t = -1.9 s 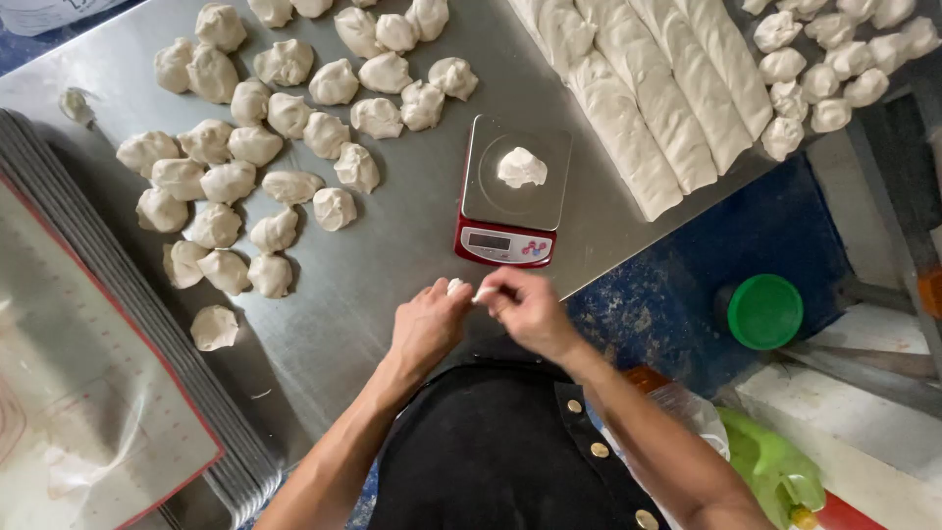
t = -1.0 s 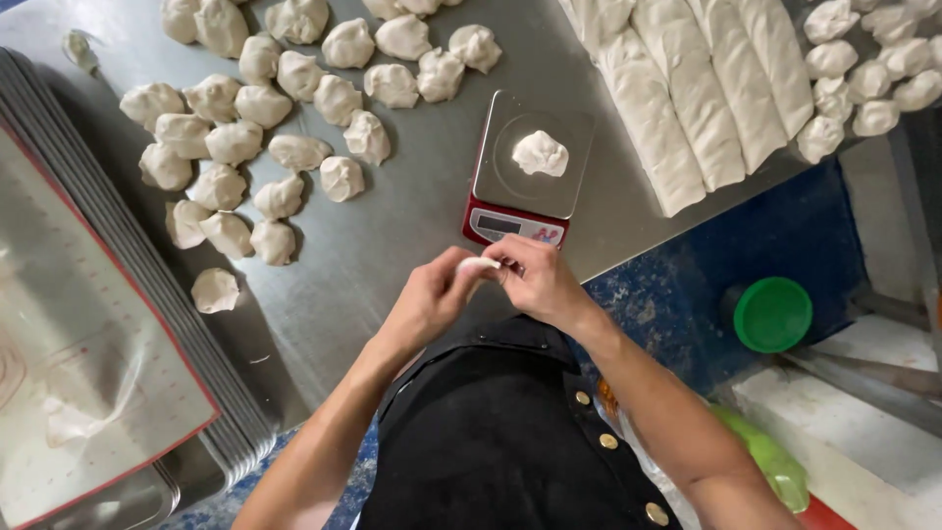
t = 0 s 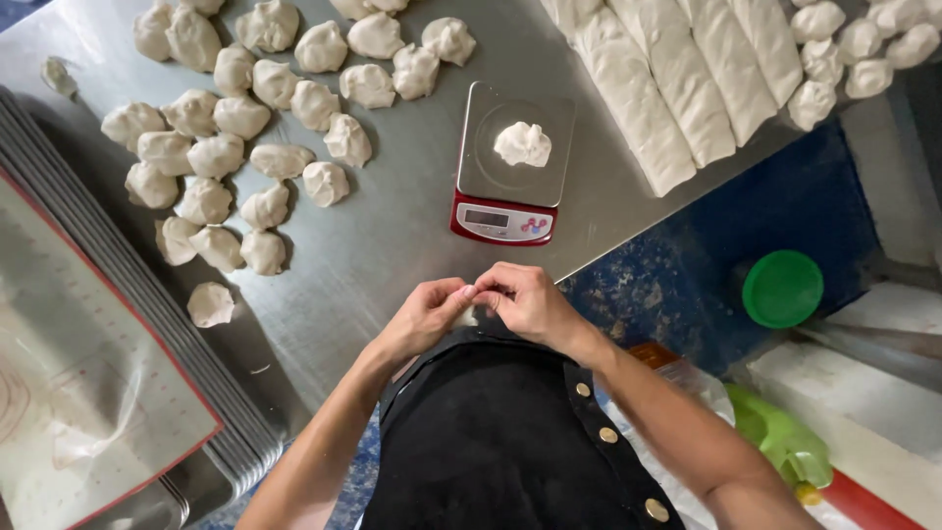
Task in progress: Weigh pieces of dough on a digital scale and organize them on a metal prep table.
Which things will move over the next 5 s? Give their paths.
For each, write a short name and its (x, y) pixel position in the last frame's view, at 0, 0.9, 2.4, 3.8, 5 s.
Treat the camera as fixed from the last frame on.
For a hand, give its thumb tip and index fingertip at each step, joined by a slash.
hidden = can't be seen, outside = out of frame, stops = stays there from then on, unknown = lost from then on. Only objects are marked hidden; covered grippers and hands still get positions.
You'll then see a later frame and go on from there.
dough piece: (523, 144) (523, 144) (523, 144) outside outside
small dough scrap: (467, 311) hidden (346, 200) (518, 102) hidden
long dough strip: (770, 41) (770, 41) (770, 41) (770, 41) outside
left hand: (472, 291)/(475, 311) (519, 224)/(506, 173) (356, 195)/(370, 222) (522, 87)/(517, 93) outside
right hand: (477, 295)/(477, 290) (534, 156)/(541, 149) (468, 120)/(475, 86) outside outside

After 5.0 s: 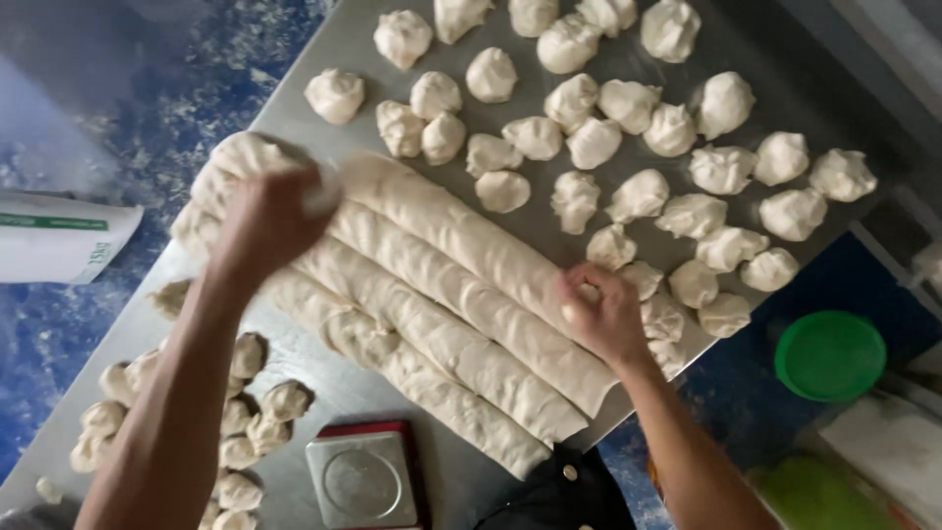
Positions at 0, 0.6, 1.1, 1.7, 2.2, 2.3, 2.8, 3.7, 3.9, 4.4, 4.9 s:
long dough strip: (468, 240) (400, 477) outside outside outside outside outside outside outside outside outside
dough piece: hidden hidden hidden hidden hidden hidden hidden outside outside (411, 400) (411, 400)
left hand: (325, 201)/(318, 206) (250, 504)/(246, 488) outside outside (374, 529)/(344, 491) outside outside outside outside outside outside
right hand: (559, 281)/(566, 278) (501, 304)/(489, 282) outside (355, 529)/(353, 493) (404, 506)/(417, 486) outside outside outside outside outside/(410, 510) outside

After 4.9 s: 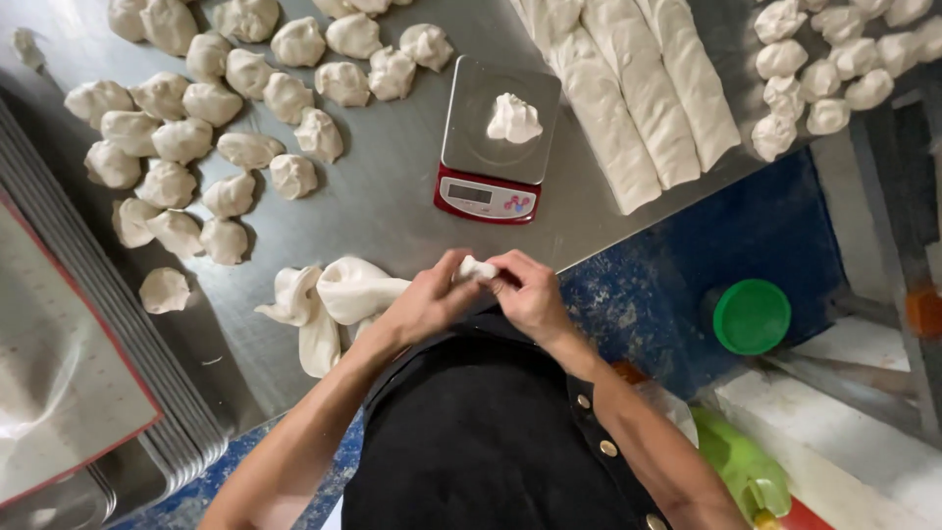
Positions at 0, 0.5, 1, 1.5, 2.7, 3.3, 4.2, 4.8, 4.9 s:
long dough strip: (347, 294) (348, 302) (336, 322) (321, 321) (329, 324) (301, 293) (353, 305) (372, 307) (374, 298)
dough piece: (512, 119) (512, 119) (512, 119) (512, 119) (457, 129) outside outside stops
dough piece: hidden hidden hidden hidden hidden hidden (470, 300) (490, 132) (490, 132)
left hand: (476, 285)/(469, 276) (483, 287)/(468, 273) (454, 288)/(454, 277) (435, 273)/(431, 283) (454, 295)/(455, 248) (388, 289)/(383, 266) (463, 284)/(453, 272) stops
right hand: (480, 278)/(484, 265) (482, 272)/(482, 265) (466, 265)/(467, 267) (448, 206)/(445, 178) (440, 137)/(446, 83) (649, 12)/outside (461, 285)/(459, 292) (469, 273)/(466, 245) (468, 285)/(469, 270)

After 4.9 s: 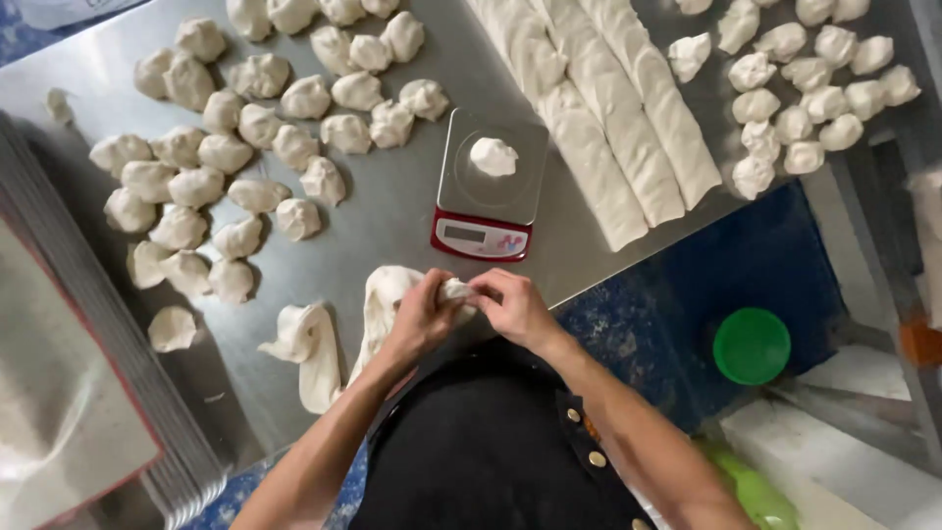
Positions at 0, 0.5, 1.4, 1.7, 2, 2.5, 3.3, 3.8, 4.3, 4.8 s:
long dough strip: (380, 312) (378, 298) (365, 309) (377, 321) (371, 312) (369, 303) (355, 312) (363, 297) (361, 318) (367, 302)
dough piece: (493, 156) (493, 156) outside (511, 144) (485, 153) (485, 153) outside outside stops
dough piece: hidden hidden hidden hidden hidden hidden hidden hidden (480, 280) (456, 151)
left hand: (458, 300)/(452, 282) (477, 291)/(479, 284) (444, 317)/(453, 277) (483, 318)/(487, 278) (476, 293)/(472, 279) (479, 293)/(481, 276) (434, 313)/(440, 286) (437, 295)/(435, 274) (466, 291)/(455, 270) (450, 284)/(445, 257)
right hand: (470, 299)/(471, 285) (510, 265)/(507, 266) outside (529, 173)/(535, 143) (494, 267)/(491, 250) (493, 272)/(494, 271) (574, 16)/outside (510, 192)/(512, 183) (464, 270)/(464, 275) (458, 204)/(459, 172)

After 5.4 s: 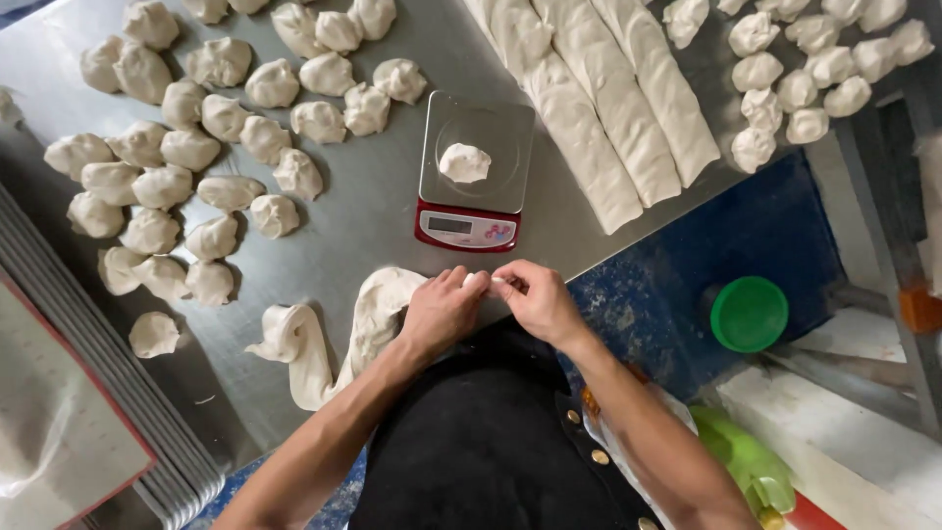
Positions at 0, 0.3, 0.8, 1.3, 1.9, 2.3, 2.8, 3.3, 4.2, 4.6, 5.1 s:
long dough strip: (374, 312) (374, 318) (375, 316) (377, 310) (386, 318) (383, 311) (379, 343) (383, 317) (386, 320) (389, 335) (392, 322)
dough piece: (465, 163) (465, 163) (465, 163) (465, 163) (582, 101) (749, 73) (761, 60) stops
dough piece: hidden hidden hidden hidden hidden hidden (507, 272) (593, 288) (523, 169) stops
left hand: (481, 297)/(483, 284) (481, 299)/(477, 280) (460, 274)/(443, 240) (496, 301)/(492, 286) (446, 320)/(457, 284) (455, 320)/(455, 304) (480, 318)/(470, 284) (473, 300)/(464, 287) (488, 292)/(481, 286) (465, 300)/(449, 242) (473, 277)/(460, 268)
right hand: (493, 282)/(495, 277) (490, 215)/(489, 188) (466, 273)/(463, 253) (538, 204)/(532, 190) (555, 115)/(617, 57) (668, 129)/(712, 99) (466, 272)/(472, 274) (520, 316)/(527, 256) (530, 232)/(520, 223) (502, 224)/(517, 184) (481, 262)/(476, 252)

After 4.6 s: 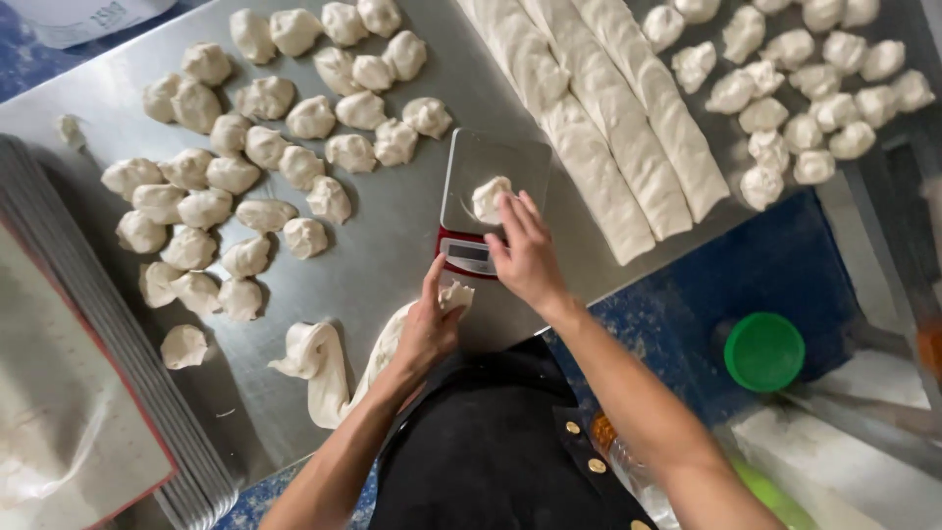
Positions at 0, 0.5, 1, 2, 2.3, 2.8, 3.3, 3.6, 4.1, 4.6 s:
long dough strip: (386, 346) (387, 333) (392, 334) (388, 339) (382, 351) (384, 341) (398, 328) (387, 346) (356, 375) (371, 394)
dough piece: (492, 199) (492, 199) (492, 199) (492, 199) (492, 199) (492, 199) (492, 199) (478, 102) outside hidden
left hand: (459, 309)/(442, 253) (465, 287)/(452, 278) (479, 304)/(468, 311) (491, 318)/(489, 326) (474, 304)/(481, 313) (464, 297)/(469, 312) (535, 324)/(525, 274) (522, 357)/(514, 311) (428, 347)/(429, 303) (442, 321)/(443, 306)
right hand: (491, 233)/(505, 194) (472, 271)/(468, 262) (516, 231)/(507, 184) (528, 291)/(523, 286) (474, 239)/(480, 191) (469, 309)/(465, 294) (477, 171)/(490, 106) (469, 109)/(471, 80) (582, 58)/(587, 51) (482, 289)/(476, 266)

